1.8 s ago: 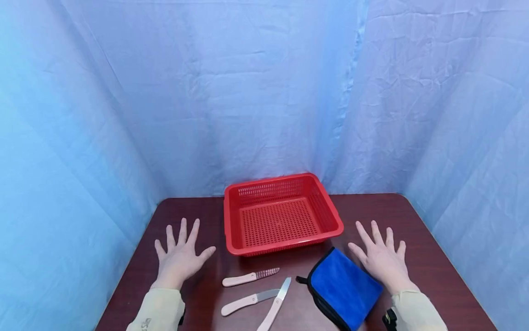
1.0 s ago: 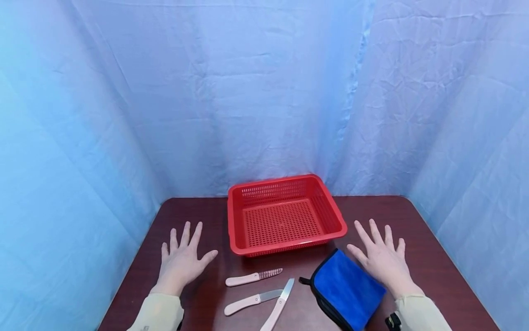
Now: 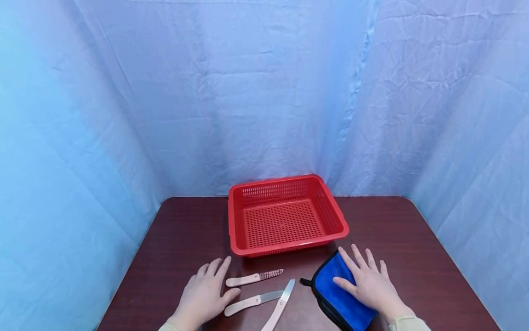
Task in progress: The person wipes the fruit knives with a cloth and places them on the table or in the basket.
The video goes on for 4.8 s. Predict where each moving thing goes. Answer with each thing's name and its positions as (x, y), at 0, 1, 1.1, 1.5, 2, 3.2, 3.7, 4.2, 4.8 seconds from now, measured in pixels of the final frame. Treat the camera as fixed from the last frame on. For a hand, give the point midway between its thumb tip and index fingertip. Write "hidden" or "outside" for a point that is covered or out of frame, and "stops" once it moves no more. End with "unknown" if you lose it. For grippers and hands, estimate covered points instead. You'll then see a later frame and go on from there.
fruit knife with pale pink handle: (279, 307) (279, 307) (279, 307) (281, 304) (284, 298) (270, 288) (273, 276) (264, 240) (261, 224)
left hand: (236, 273) (277, 308) (279, 311) (284, 313) (277, 306) (264, 287) (269, 278) (259, 244) (256, 229)
right hand: (337, 263) (326, 279) (326, 280) (326, 281) (326, 281) (327, 281) (327, 282) (326, 283) (332, 280)

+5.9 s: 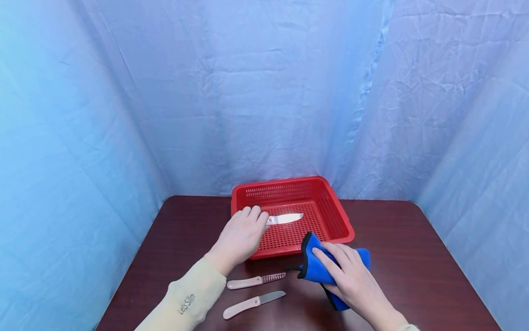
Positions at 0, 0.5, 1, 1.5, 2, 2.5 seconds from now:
fruit knife with pale pink handle: (272, 220) (281, 226) stops
blue cloth with black trim: (332, 267) (315, 249) (315, 248) (325, 244) (316, 245) (320, 245)
left hand: (267, 224) (277, 229) stops
right hand: (318, 266) (299, 248) (301, 245) (313, 240) (303, 242) (306, 243)

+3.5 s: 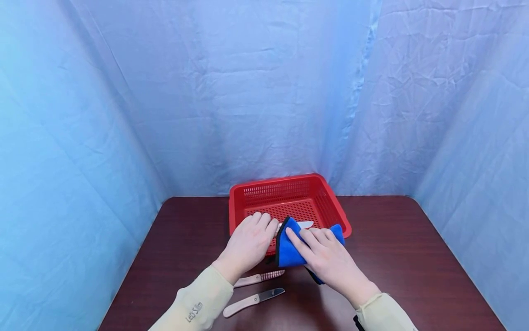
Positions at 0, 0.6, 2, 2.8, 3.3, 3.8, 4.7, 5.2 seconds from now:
fruit knife with pale pink handle: (280, 226) (276, 228) (276, 231) (272, 228) (269, 227) stops
blue cloth with black trim: (309, 247) (323, 244) (314, 248) (328, 243) (329, 244) (326, 244) (323, 245) (320, 245)
left hand: (275, 228) (272, 228) (272, 231) (269, 229) (264, 227) (263, 224) stops
right hand: (294, 242) (310, 244) (300, 249) (315, 245) (315, 244) (312, 244) (308, 245) (304, 245)

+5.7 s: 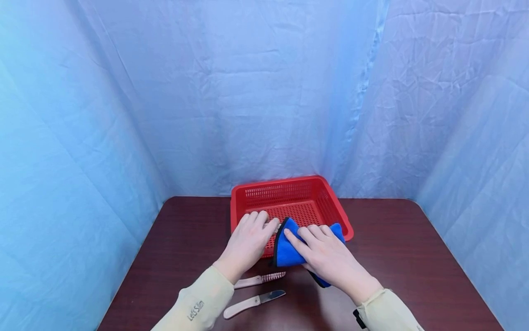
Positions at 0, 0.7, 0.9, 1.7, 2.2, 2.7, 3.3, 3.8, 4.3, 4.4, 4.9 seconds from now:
blue cloth with black trim: (308, 248) (323, 249) (328, 249) (310, 248) (313, 249) (324, 248) (329, 245) (312, 247) (310, 248) (312, 248) (323, 249)
right hand: (293, 249) (307, 249) (312, 249) (295, 248) (297, 248) (308, 248) (312, 245) (296, 247) (294, 247) (296, 247) (307, 248)

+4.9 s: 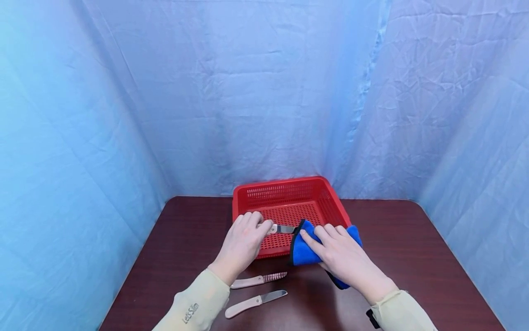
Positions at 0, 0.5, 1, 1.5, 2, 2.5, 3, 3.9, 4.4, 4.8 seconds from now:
fruit knife with pale pink handle: (274, 229) (271, 227) (276, 230) (278, 233) (277, 232) (274, 231) (271, 225) (266, 203) (270, 202) (278, 208)
blue cloth with black trim: (325, 249) (330, 245) (313, 248) (310, 250) (318, 250) (329, 250) (340, 251) (344, 284) (344, 289) (343, 291)
left hand: (271, 228) (268, 227) (272, 229) (274, 231) (273, 232) (273, 230) (268, 226) (266, 204) (272, 202) (279, 209)
right hand: (309, 248) (314, 246) (296, 247) (294, 247) (300, 249) (312, 248) (324, 248) (328, 280) (327, 286) (327, 288)

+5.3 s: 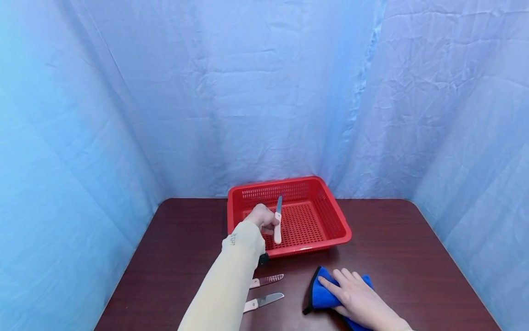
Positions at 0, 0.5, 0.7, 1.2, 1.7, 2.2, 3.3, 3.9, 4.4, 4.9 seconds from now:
fruit knife with pale pink handle: (278, 219) (281, 224) (288, 227) stops
left hand: (280, 220) (284, 224) (287, 222) (284, 214) (278, 213) (270, 228) (258, 281) (257, 298) (254, 309) (253, 306)

